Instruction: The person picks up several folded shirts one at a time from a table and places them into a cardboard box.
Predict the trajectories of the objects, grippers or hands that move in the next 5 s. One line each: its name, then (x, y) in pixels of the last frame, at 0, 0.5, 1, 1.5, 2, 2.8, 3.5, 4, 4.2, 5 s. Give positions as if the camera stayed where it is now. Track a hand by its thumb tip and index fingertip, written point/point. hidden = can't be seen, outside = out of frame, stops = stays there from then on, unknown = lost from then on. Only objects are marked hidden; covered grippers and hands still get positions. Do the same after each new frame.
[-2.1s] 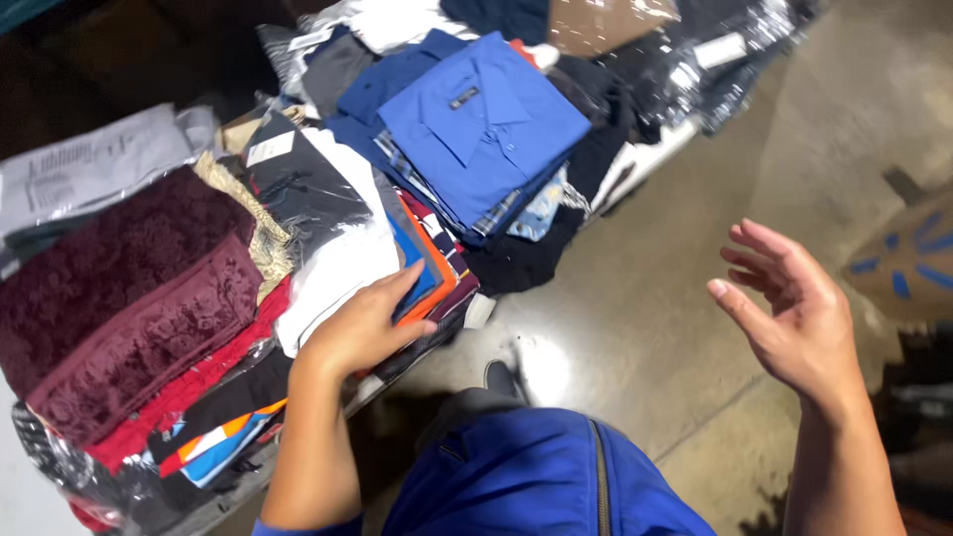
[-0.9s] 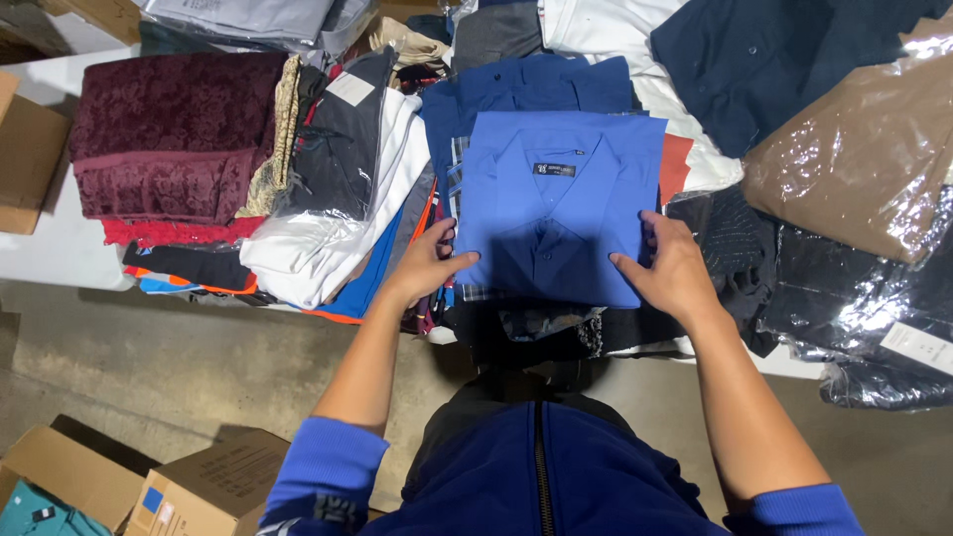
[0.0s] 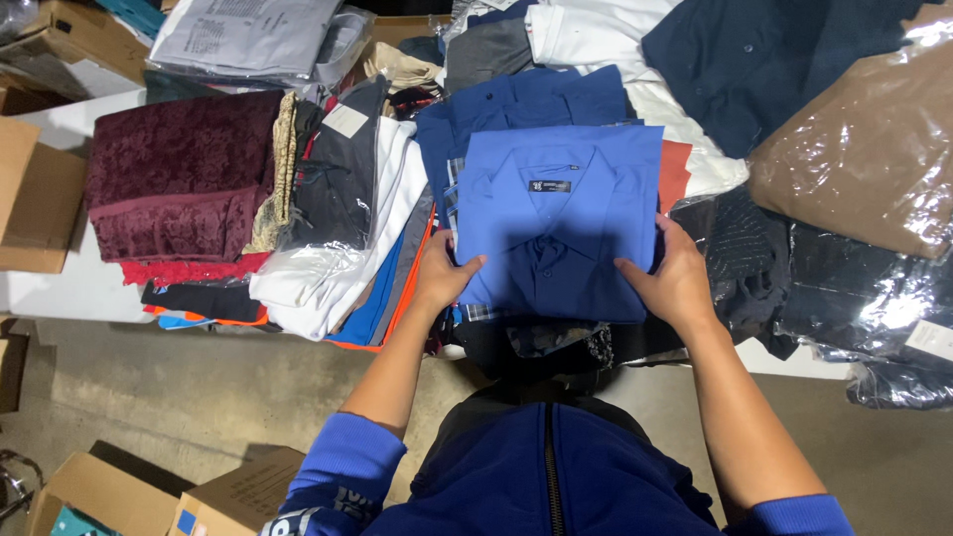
folded blue dress shirt: (554, 223) (553, 223) (550, 221) (549, 224) (550, 228) (527, 242) (548, 146) (421, 284) (291, 348) outside
left hand: (482, 261)/(457, 240) (495, 239)/(463, 212) (499, 224)/(484, 212) (493, 228)/(483, 214) (499, 232)/(488, 223) (481, 242)/(469, 232) (465, 167)/(444, 160) (353, 323)/(337, 314) (230, 404)/(220, 392) outside
right hand: (618, 263)/(657, 217) (616, 262)/(653, 217) (617, 262)/(619, 220) (617, 262)/(626, 223) (608, 261)/(644, 220) (562, 259)/(581, 251) (621, 187)/(644, 156) (495, 317)/(504, 287) (364, 361)/(365, 335) outside

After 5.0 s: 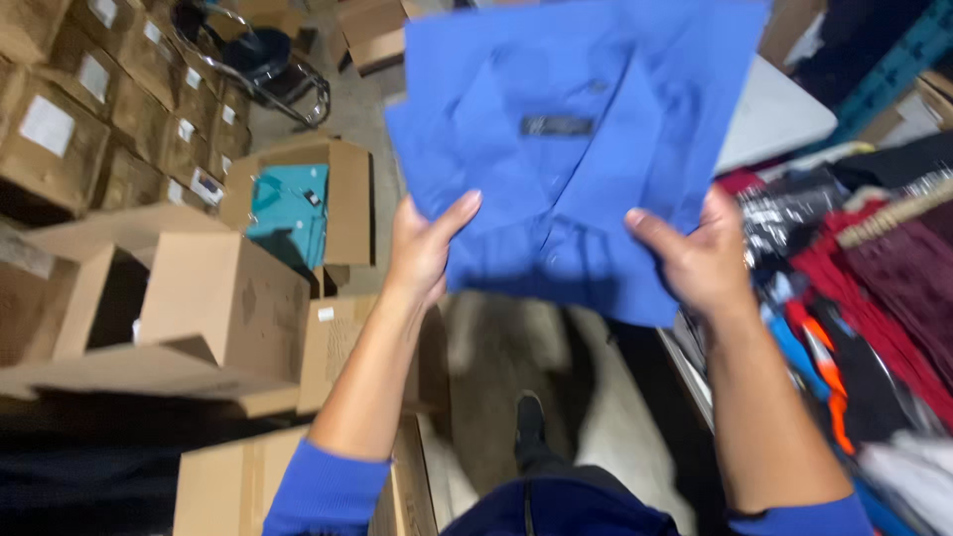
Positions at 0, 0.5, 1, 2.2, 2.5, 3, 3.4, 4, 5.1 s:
folded blue dress shirt: (563, 167) (408, 3) outside outside outside (657, 3) (653, 24) (652, 25) outside
left hand: (481, 194)/(460, 175) (360, 34)/(344, 26) outside outside outside outside (615, 0)/outside outside outside
right hand: (625, 214)/(649, 196) (457, 32)/(468, 18) outside outside outside (681, 17)/(715, 2) (649, 62)/(671, 61) (635, 65)/(682, 59) outside

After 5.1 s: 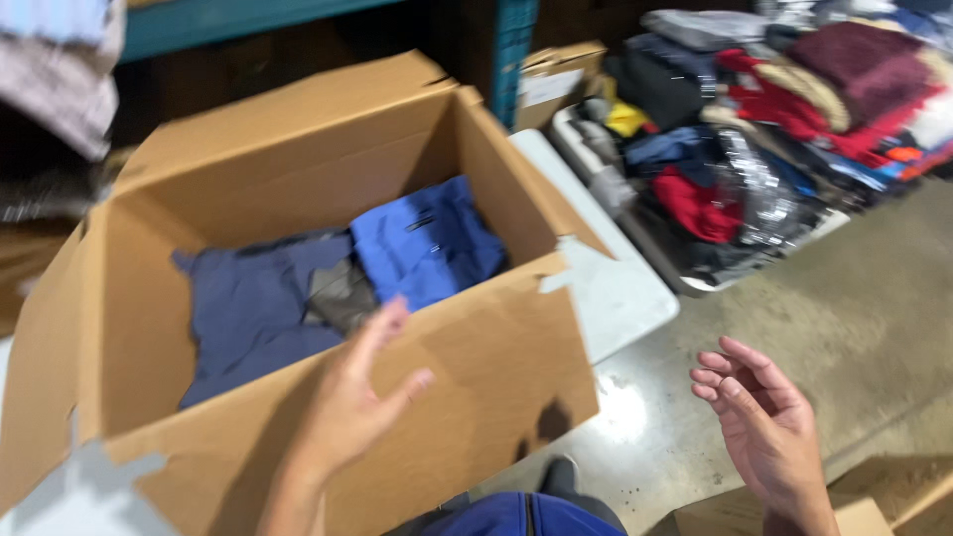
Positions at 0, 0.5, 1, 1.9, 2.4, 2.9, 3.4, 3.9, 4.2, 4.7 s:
left hand: (426, 378)/(402, 302) (748, 413)/(741, 348) (910, 316)/(896, 268) outside outside outside outside outside/(950, 89) outside/(916, 103) outside/(935, 97)
right hand: (725, 387)/(722, 343) outside outside outside outside outside outside outside outside outside

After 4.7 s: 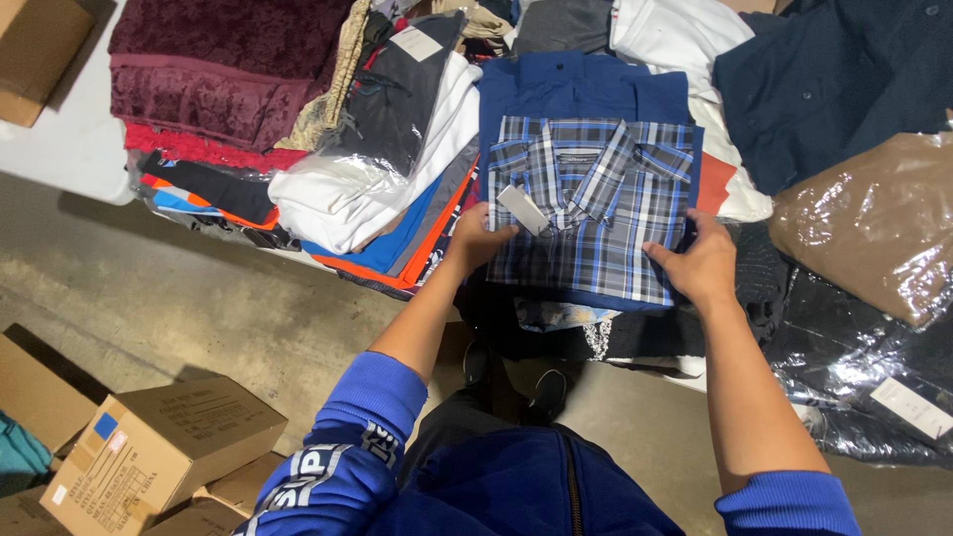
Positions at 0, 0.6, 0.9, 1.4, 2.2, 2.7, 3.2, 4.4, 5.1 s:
folded blue-gray plaid shirt: (590, 208) (591, 205) (593, 198) (600, 176) (592, 208) stops
left hand: (518, 227)/(504, 216) (538, 215)/(521, 208) (539, 209)/(525, 206) (522, 182)/(519, 180) (506, 219)/(495, 205) (494, 251)/(480, 232) (497, 289)/(486, 279) (507, 292)/(504, 288) (513, 258)/(503, 267)
right hand: (650, 249)/(689, 214) (636, 233)/(653, 225) (652, 213)/(655, 213) (674, 192)/(677, 191) (676, 251)/(697, 230) (666, 303)/(695, 290) (654, 325)/(676, 309) (639, 318)/(649, 310) (650, 291)/(658, 287)

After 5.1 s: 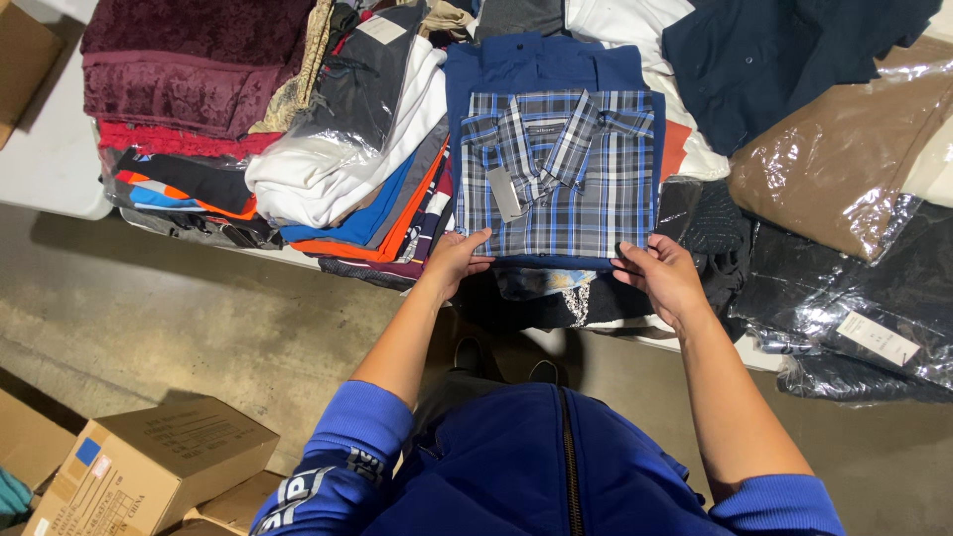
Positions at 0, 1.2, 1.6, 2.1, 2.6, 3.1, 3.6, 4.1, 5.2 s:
folded blue-gray plaid shirt: (557, 176) (556, 178) (557, 182) (556, 175) (578, 103) outside (123, 70) outside outside
left hand: (491, 228)/(483, 240) (487, 184)/(484, 190) (488, 182)/(484, 184) (509, 163)/(496, 160) (484, 107)/(470, 98) (423, 2)/outside (27, 135)/(13, 107) outside outside
right hand: (623, 244)/(630, 242) (606, 175)/(616, 174) (609, 158)/(617, 157) (607, 160)/(617, 150) (642, 90)/(657, 76) outside (202, 26)/outside outside outside

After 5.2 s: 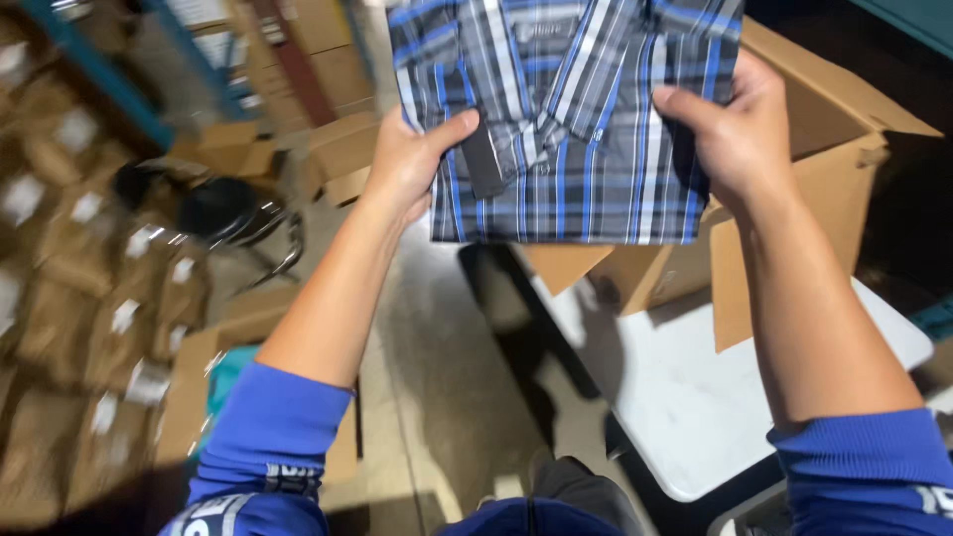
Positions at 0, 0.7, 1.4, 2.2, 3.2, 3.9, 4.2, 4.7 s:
folded blue-gray plaid shirt: (566, 119) (710, 60) (705, 208) (689, 224) (704, 185) (704, 185) hidden hidden
left hand: (477, 119)/(463, 99) (675, 29)/(675, 20) (683, 162)/(682, 161) (662, 185)/(687, 144) (609, 147)/(635, 156) outside outside unknown
right hand: (655, 94)/(673, 76) (767, 66)/(786, 58) (745, 214)/(772, 222) (709, 261)/(739, 247) (680, 261)/(717, 266) outside outside unknown

